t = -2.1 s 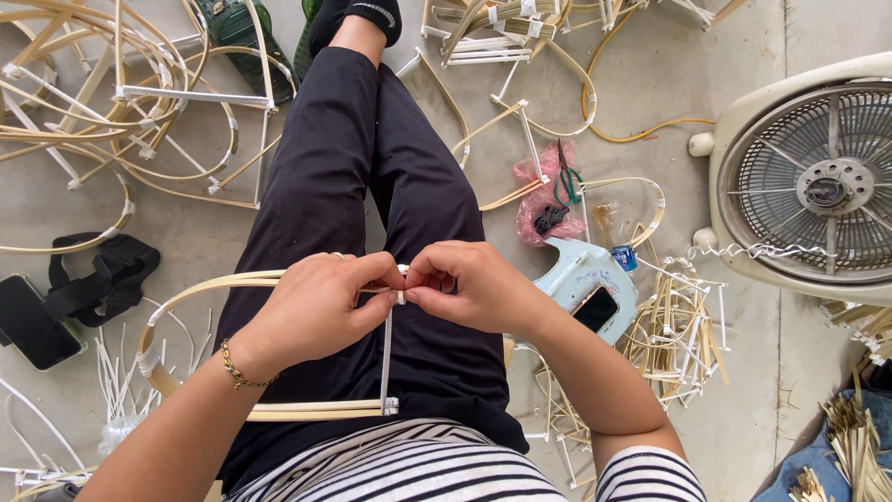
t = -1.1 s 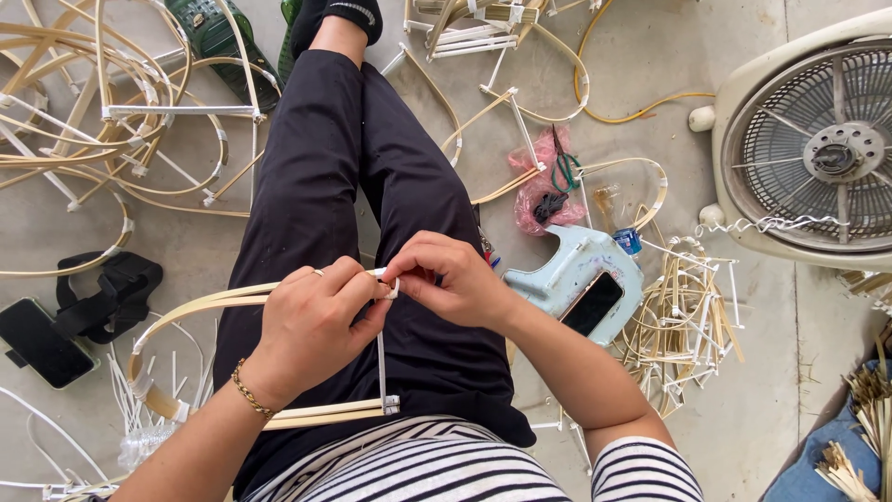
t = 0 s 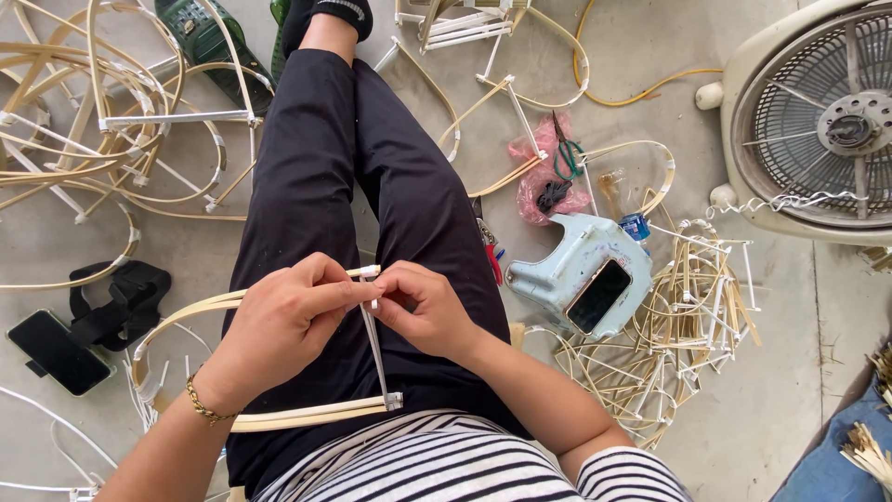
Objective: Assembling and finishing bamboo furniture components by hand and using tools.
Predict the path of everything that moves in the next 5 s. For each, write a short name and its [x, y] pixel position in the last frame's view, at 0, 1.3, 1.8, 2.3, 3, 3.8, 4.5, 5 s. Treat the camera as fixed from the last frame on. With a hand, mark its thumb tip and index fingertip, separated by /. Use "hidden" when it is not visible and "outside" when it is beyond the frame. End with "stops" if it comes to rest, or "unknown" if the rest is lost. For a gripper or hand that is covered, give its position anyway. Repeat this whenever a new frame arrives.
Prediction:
U-shaped bamboo frame with white crossbar: [265, 356] [293, 307] [301, 348] [331, 379] [359, 390] [355, 393] [310, 297] [216, 271]
red-handled pruning shears: [489, 247] [487, 254] [489, 253] [460, 270] [411, 304] [411, 294] [461, 241] [451, 254]
left hand: [349, 307]/[379, 287] [273, 215]/[279, 206] [319, 248]/[342, 256] [327, 277]/[356, 259] [359, 299]/[378, 295] [355, 301]/[372, 300] [319, 240]/[334, 233] [220, 268]/[229, 268]
right hand: [372, 303]/[370, 299] [486, 277]/[499, 270] [489, 291]/[492, 281] [467, 327]/[466, 281] [461, 357]/[428, 282] [432, 323]/[426, 288] [458, 256]/[468, 238] [542, 190]/[551, 177]

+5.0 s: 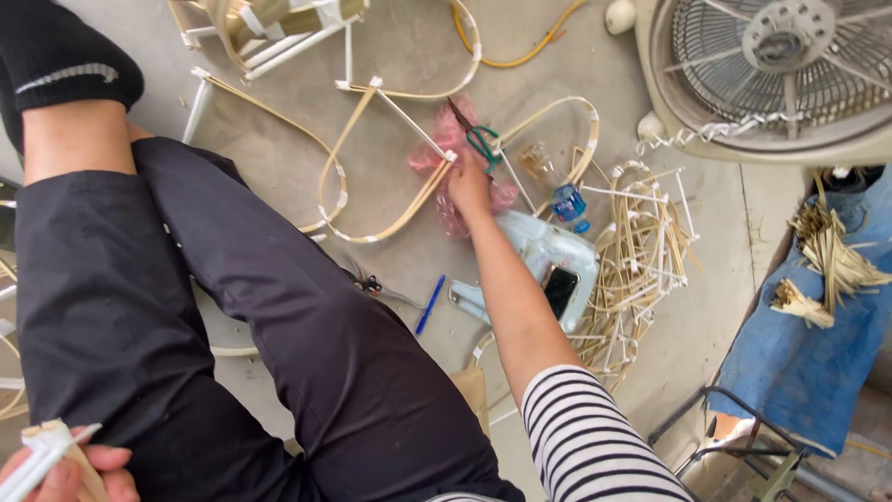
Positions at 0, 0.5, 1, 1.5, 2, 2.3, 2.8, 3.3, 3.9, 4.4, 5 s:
U-shaped bamboo frame with white crossbar: [56, 463] [63, 489] [74, 488] outside outside outside outside hidden hidden hidden hidden
green-handled scissors: [477, 137] [477, 137] [389, 189] [401, 224] outside outside [415, 293] [410, 256] [421, 239] stops
pink plastic bag with black item: [460, 174] [415, 223] [408, 226] stops
U-shaped bamboo frame with white crossbar: [379, 160] [379, 160] [379, 160] [379, 160] [379, 160] [379, 160] [379, 160] [379, 160] [351, 199] [399, 198] outside
left hand: [59, 460]/[77, 443] [81, 482]/[91, 454] [96, 464]/[104, 438] [122, 425]/[144, 385] outside/[139, 498] outside/[172, 494] outside outside [172, 406]/[110, 386] [142, 431]/[72, 420] outside
right hand: [455, 167]/[462, 147] [375, 239]/[377, 213] [399, 193]/[384, 174] [405, 224]/[399, 189] [326, 500]/outside [316, 465]/outside [411, 252]/[410, 223] [412, 240]/[421, 209] [381, 231]/[381, 251] [434, 247]/[428, 242] [451, 437]/[399, 448]

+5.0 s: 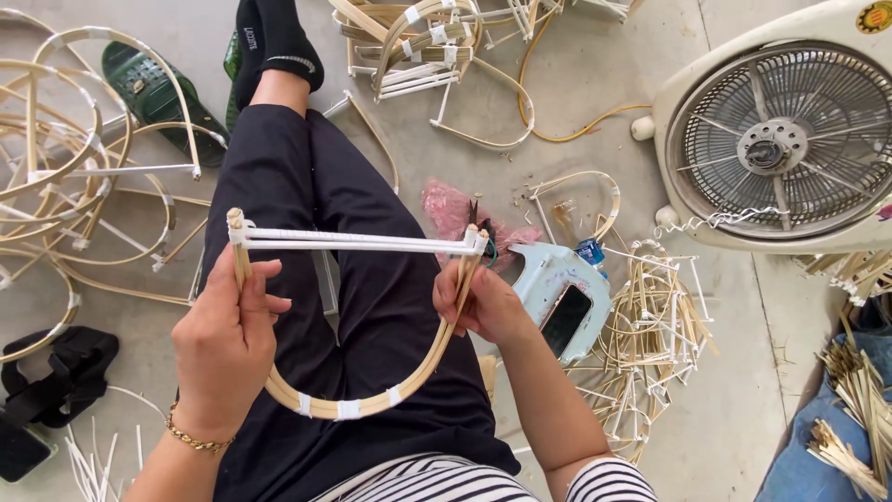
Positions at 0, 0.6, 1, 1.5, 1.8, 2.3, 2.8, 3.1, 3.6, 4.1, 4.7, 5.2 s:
U-shaped bamboo frame with white crossbar: [355, 307] [294, 356] [306, 316] [358, 268] [74, 260] hidden hidden hidden hidden hidden hidden hidden
U-shaped bamboo frame with white crossbar: [362, 137] [362, 137] [362, 137] [362, 137] [362, 137] [373, 163] [406, 188] [364, 187] [334, 278] [322, 312] [316, 288] [331, 252]
left hand: [260, 272]/[248, 235] [247, 278]/[262, 269] [277, 294]/[275, 262] [264, 289]/[264, 263] [86, 294]/[96, 284] [301, 279]/[264, 242] [293, 280]/[265, 248] [286, 250]/[286, 226] [217, 288]/[249, 321] [216, 267]/[220, 240] [230, 281]/[233, 253] [254, 301]/[265, 268]
right hand: [489, 270]/[448, 298] [445, 361]/[426, 376] [437, 370]/[437, 348] [489, 303]/[470, 289] [476, 240]/[463, 210] [409, 235]/[408, 215] [437, 241]/[431, 228] [409, 288]/[396, 272] [439, 245]/[405, 244] [421, 299]/[405, 310] [393, 359]/[385, 331] [418, 326]/[415, 286]

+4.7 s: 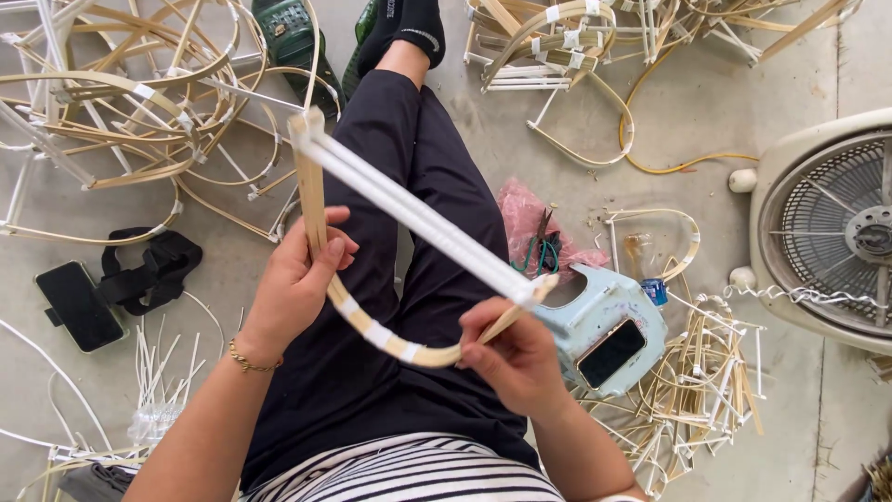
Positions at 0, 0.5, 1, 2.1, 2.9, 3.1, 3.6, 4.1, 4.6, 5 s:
U-shaped bamboo frame with white crossbar: [404, 265] [429, 234] [505, 273] hidden hidden hidden hidden hidden hidden hidden
U-shaped bamboo frame with white crossbar: hidden hidden hidden hidden [484, 277] [413, 179] [491, 199] [484, 232] [404, 269] [200, 87]
left hand: [333, 237]/[339, 212] [347, 261]/[362, 233] [371, 298]/[392, 259] [375, 240]/[351, 192] [373, 201]/[383, 161] [349, 200]/[353, 170] [370, 241]/[361, 183] [408, 306]/[406, 250] [340, 234]/[346, 211] [196, 174]/[180, 163]
right hand: [465, 355]/[463, 325] [504, 331]/[511, 292] [541, 248]/[542, 221] [467, 255]/[458, 248] [610, 298]/[640, 260] [588, 317]/[573, 243] [540, 254]/[543, 226] [506, 258]/[501, 234] [449, 374]/[458, 329] [489, 266]/[499, 221]

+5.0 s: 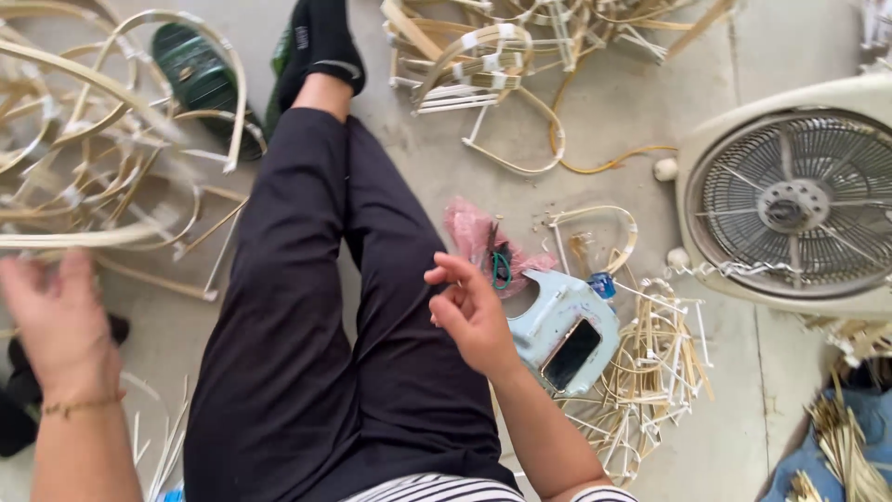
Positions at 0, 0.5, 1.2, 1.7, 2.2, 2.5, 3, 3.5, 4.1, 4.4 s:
U-shaped bamboo frame with white crossbar: hidden [468, 68] [447, 164] [466, 153] [396, 266] [381, 231] [361, 248] [331, 326] [362, 311] [416, 329]
U-shaped bamboo frame with white crossbar: hidden hidden [428, 84] [443, 128] stops
left hand: [98, 256]/[77, 245] [340, 284]/[324, 254] [342, 284]/[327, 260] [338, 269]/[324, 245] [308, 250]/[316, 225] [269, 283]/[272, 254] [267, 314]/[260, 279] [268, 321]/[279, 291] [261, 350]/[259, 296] [360, 481]/[356, 397]
right hand: [436, 307]/[440, 260] [461, 59]/[478, 22] [404, 149]/[427, 116] [453, 193]/[457, 181] [448, 332]/[422, 322] [493, 302]/[512, 246] [469, 336]/[465, 289] [413, 448]/[417, 376] [475, 313]/[456, 277] [461, 290]/[434, 261]

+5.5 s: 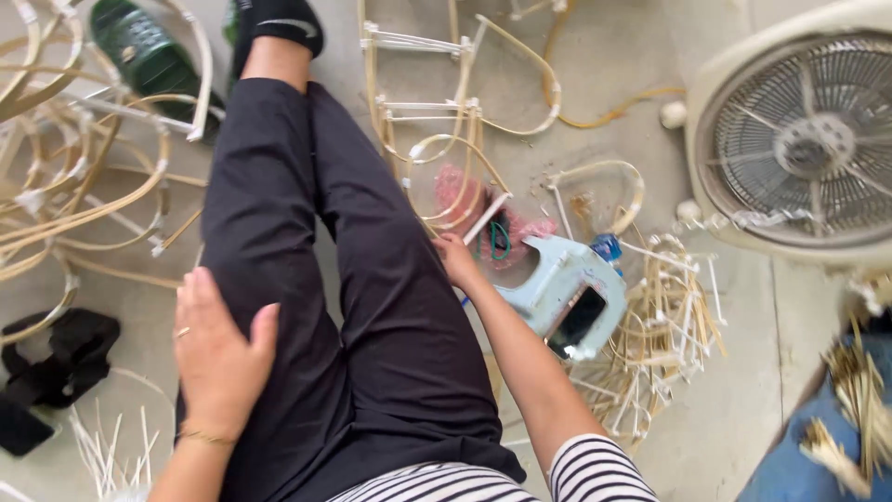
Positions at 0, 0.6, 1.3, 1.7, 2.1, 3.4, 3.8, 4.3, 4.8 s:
U-shaped bamboo frame with white crossbar: [453, 195] [385, 264] [264, 363] [366, 362] [369, 362] hidden hidden hidden hidden
U-shaped bamboo frame with white crossbar: [418, 95] [418, 95] [418, 95] [418, 95] [418, 95] [418, 95] [419, 111] [417, 106] [251, 277]
left hand: [260, 308]/[189, 268] [222, 281]/[238, 245] [230, 307]/[263, 275] [287, 417]/[272, 354] [286, 426]/[259, 363] [302, 289]/[267, 247] [293, 279]/[258, 238] [292, 284]/[257, 244] [119, 225]/[196, 238]
right hand: [436, 242]/[437, 229] [463, 332]/[424, 322] [375, 451]/[378, 346] [429, 320]/[429, 268] [413, 333]/[407, 285] [419, 202]/[420, 164] [440, 180]/[441, 179] [422, 195]/[420, 190] [369, 375]/[365, 362]

